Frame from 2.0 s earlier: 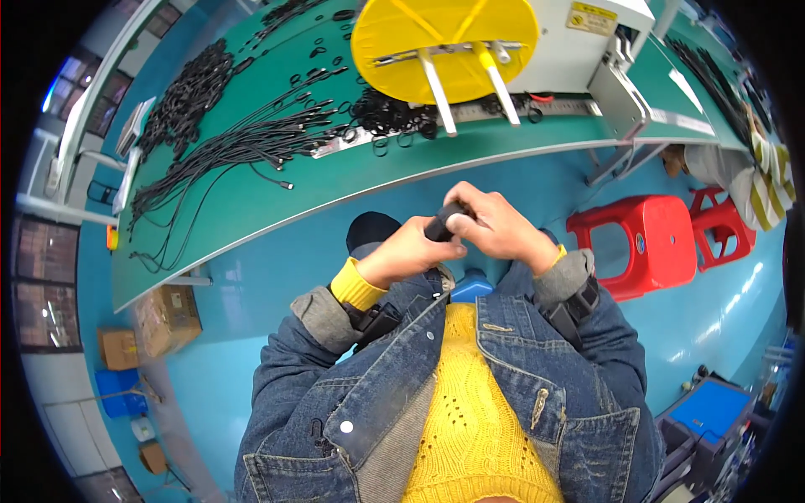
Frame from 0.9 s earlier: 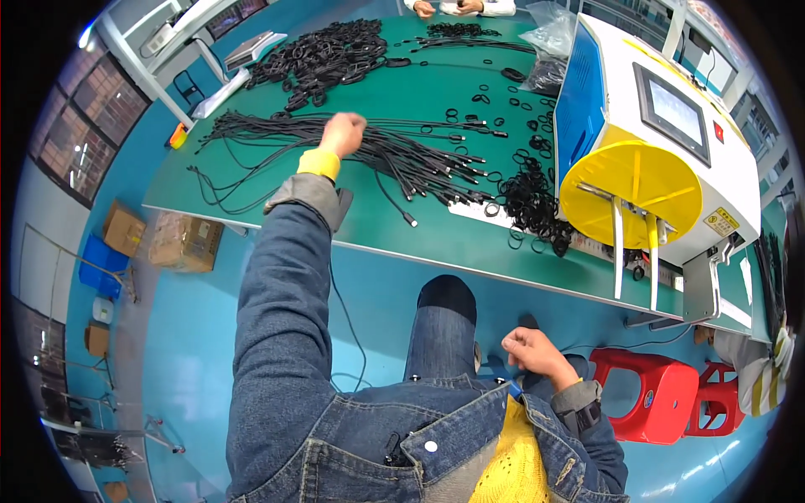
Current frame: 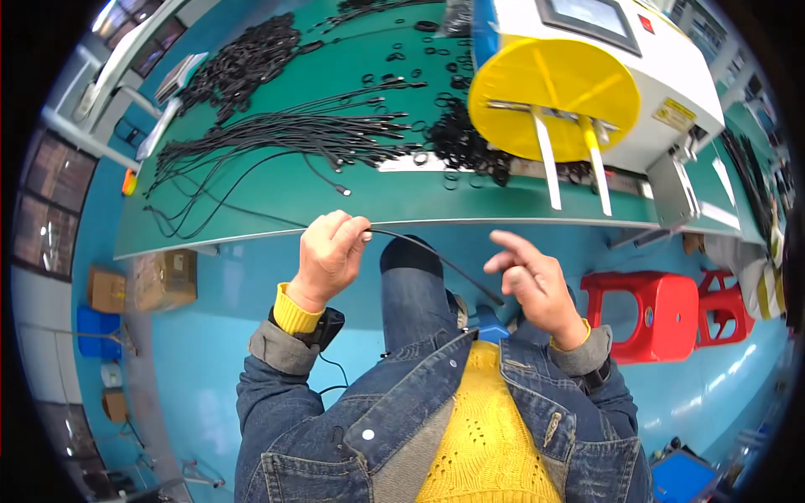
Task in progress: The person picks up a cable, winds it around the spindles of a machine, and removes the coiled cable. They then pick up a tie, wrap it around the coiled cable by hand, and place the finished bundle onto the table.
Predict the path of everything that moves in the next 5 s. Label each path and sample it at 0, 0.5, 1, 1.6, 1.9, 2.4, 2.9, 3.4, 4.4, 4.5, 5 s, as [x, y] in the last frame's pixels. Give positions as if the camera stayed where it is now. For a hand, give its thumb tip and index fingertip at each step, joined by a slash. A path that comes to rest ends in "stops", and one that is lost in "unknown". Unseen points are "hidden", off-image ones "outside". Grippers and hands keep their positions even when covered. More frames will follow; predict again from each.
black cable: [367, 231] [437, 209] [533, 122] [515, 131] [555, 148] [564, 168] [568, 168] [571, 175] [511, 285] [499, 298] [501, 298]
left hand: [362, 226]/[360, 223] [544, 208]/[552, 194] [538, 130]/[538, 124] [513, 139]/[513, 125] [522, 158]/[524, 138] [525, 187]/[530, 159] [560, 177]/[550, 123] [560, 182]/[561, 144] [543, 280]/[536, 278] [532, 301]/[518, 307] [519, 310]/[498, 316]
right hand: [502, 272]/[497, 246] [616, 213]/[626, 195] [584, 147]/[589, 149] [575, 253]/[576, 256] [564, 261]/[565, 261] [562, 256]/[562, 256] [567, 190]/[601, 146] [548, 197]/[581, 144] [513, 275]/[524, 265] [508, 288]/[515, 278] [496, 291]/[501, 285]

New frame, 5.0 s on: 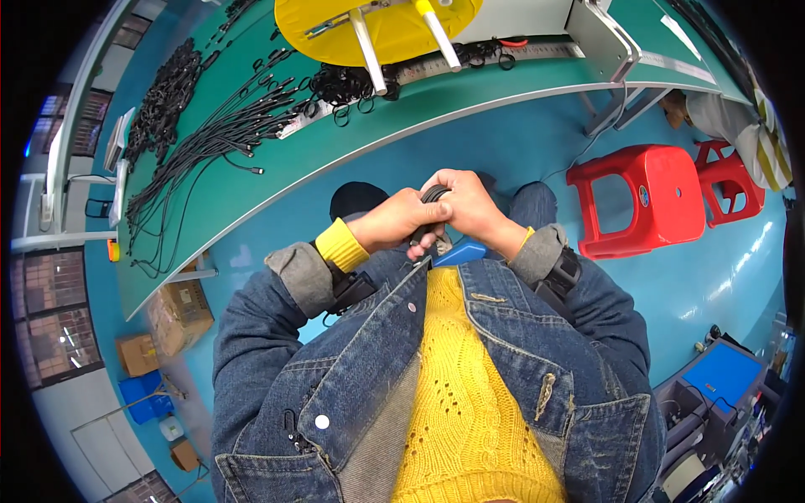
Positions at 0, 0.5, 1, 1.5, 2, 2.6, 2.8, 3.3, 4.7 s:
black cable: [430, 211] [430, 224] [422, 196] [407, 102] [426, 93] [406, 128] [393, 145] [426, 184] [204, 126]
black elastic tie: hidden hidden [480, 66] [444, 106] [507, 81] [442, 136] [428, 162] [448, 161] hidden
left hand: [450, 218]/[433, 232] [447, 244]/[436, 248] [438, 205]/[446, 205] [435, 97]/[433, 98] [436, 96]/[425, 86] [437, 137]/[434, 132] [426, 159]/[423, 153] [445, 212]/[441, 208] [218, 136]/[228, 138]
right hand: [425, 206]/[431, 198] [430, 219]/[425, 200] [482, 73]/[485, 63] [451, 111]/[449, 104] [515, 83]/[513, 84] [458, 134]/[455, 139] [443, 162]/[437, 167] [457, 183]/[441, 152] [432, 202]/[442, 206]

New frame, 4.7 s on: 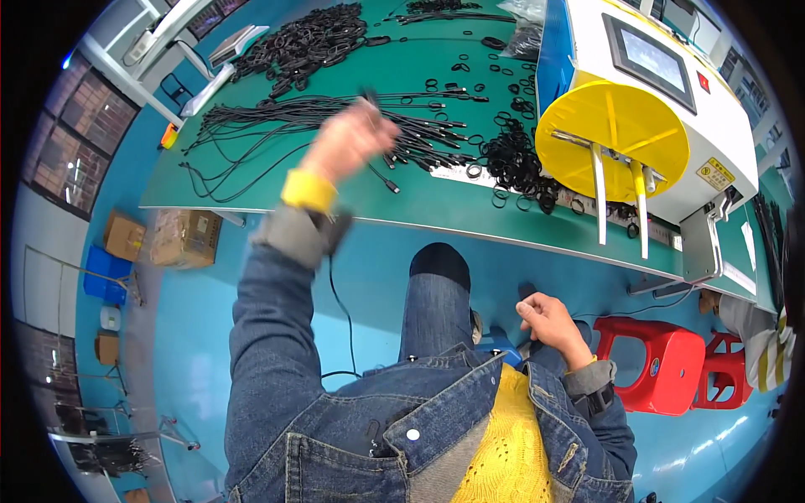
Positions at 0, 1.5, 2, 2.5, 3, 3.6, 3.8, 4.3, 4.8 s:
black cable: hidden [408, 278] [409, 288] [604, 181] [609, 162] [608, 182] [611, 192] [623, 209] [615, 203]
left hand: [378, 127]/[384, 135] [493, 340]/[498, 334] [590, 308]/[603, 300] [606, 191]/[610, 179] [599, 169]/[602, 158] [584, 185]/[585, 167] [581, 193]/[583, 173] [605, 214]/[622, 189] [613, 214]/[619, 179]
right hand: [520, 307]/[522, 313] [560, 330]/[565, 303] [623, 311]/[636, 288] [634, 220]/[642, 210] [623, 203]/[624, 217] [597, 269]/[598, 277] [588, 276]/[590, 282] [604, 255]/[604, 259] [608, 224]/[617, 215]

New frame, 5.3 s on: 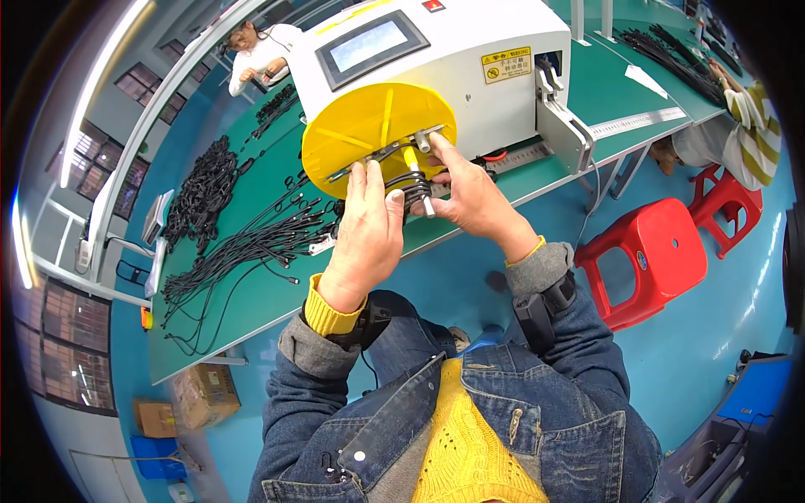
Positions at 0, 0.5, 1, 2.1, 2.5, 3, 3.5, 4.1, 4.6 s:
black cable: [409, 189] [411, 188] [438, 244] [433, 312] [431, 328] [408, 293] [385, 273] [432, 308] [418, 302]
black elastic tie: hidden hidden hidden [425, 199] [425, 199] [428, 197] [406, 289] [430, 317] hidden
left hand: [396, 195]/[371, 164] [408, 199]/[393, 181] [430, 257]/[412, 248] [449, 324]/[451, 330] [447, 338]/[449, 340] [428, 303]/[424, 305] [404, 273]/[403, 276] [442, 331]/[442, 327] [440, 327]/[440, 307]
right hand: [417, 207]/[436, 137] [412, 203]/[427, 169] [430, 238]/[441, 225] [441, 305]/[434, 301] [435, 322]/[428, 313] [433, 209]/[434, 196] [419, 294]/[422, 305] [442, 315]/[427, 288] [424, 280]/[436, 279]

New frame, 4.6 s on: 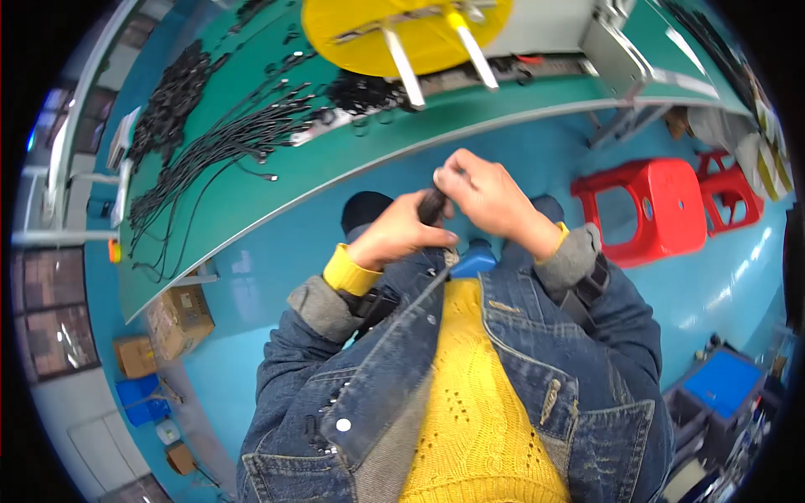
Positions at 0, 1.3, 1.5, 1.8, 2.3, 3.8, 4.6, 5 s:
black cable: hidden [263, 139] [214, 133] [209, 125] [450, 118] [403, 45] [438, 52] [457, 49]
left hand: [456, 239]/[456, 215] [262, 145]/[255, 138] [210, 132]/[216, 130] [210, 123]/[221, 120] [441, 125]/[450, 111] [390, 56]/[389, 49] [401, 88]/[395, 66] [448, 68]/[449, 37]
right hand: [446, 180]/[457, 181] [458, 232]/[465, 236] [464, 233]/[470, 237] [467, 229]/[469, 232] [499, 130]/[495, 87] [508, 142]/[519, 154] [508, 164]/[516, 172] [483, 98]/[491, 107]

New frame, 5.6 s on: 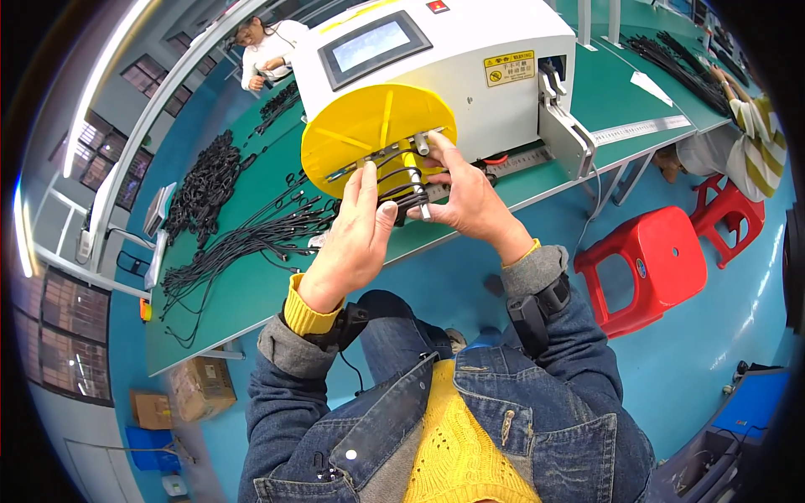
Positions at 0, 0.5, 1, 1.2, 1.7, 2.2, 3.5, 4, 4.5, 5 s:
black cable: [402, 197] [409, 199] [425, 286] [420, 301] [424, 320] [413, 334] [368, 284] [394, 299] [409, 301] [395, 315]
black elastic tie: hidden hidden hidden hidden hidden hidden [388, 290] [418, 291] [414, 303] hidden
left hand: [391, 206]/[367, 165] [407, 207]/[391, 201] [416, 264]/[417, 262] [416, 261]/[443, 277] [442, 320]/[437, 326] [428, 339]/[430, 346] [383, 290]/[388, 291] [414, 309]/[410, 307] [425, 319]/[421, 298] [393, 298]/[413, 311]
right hand: [409, 210]/[432, 136] [408, 203]/[421, 174] [436, 266]/[437, 252] [425, 277]/[429, 266] [432, 300]/[433, 290] [419, 322]/[414, 312] [386, 285]/[388, 292] [417, 299]/[416, 299] [409, 314]/[415, 299] [401, 308]/[392, 288]

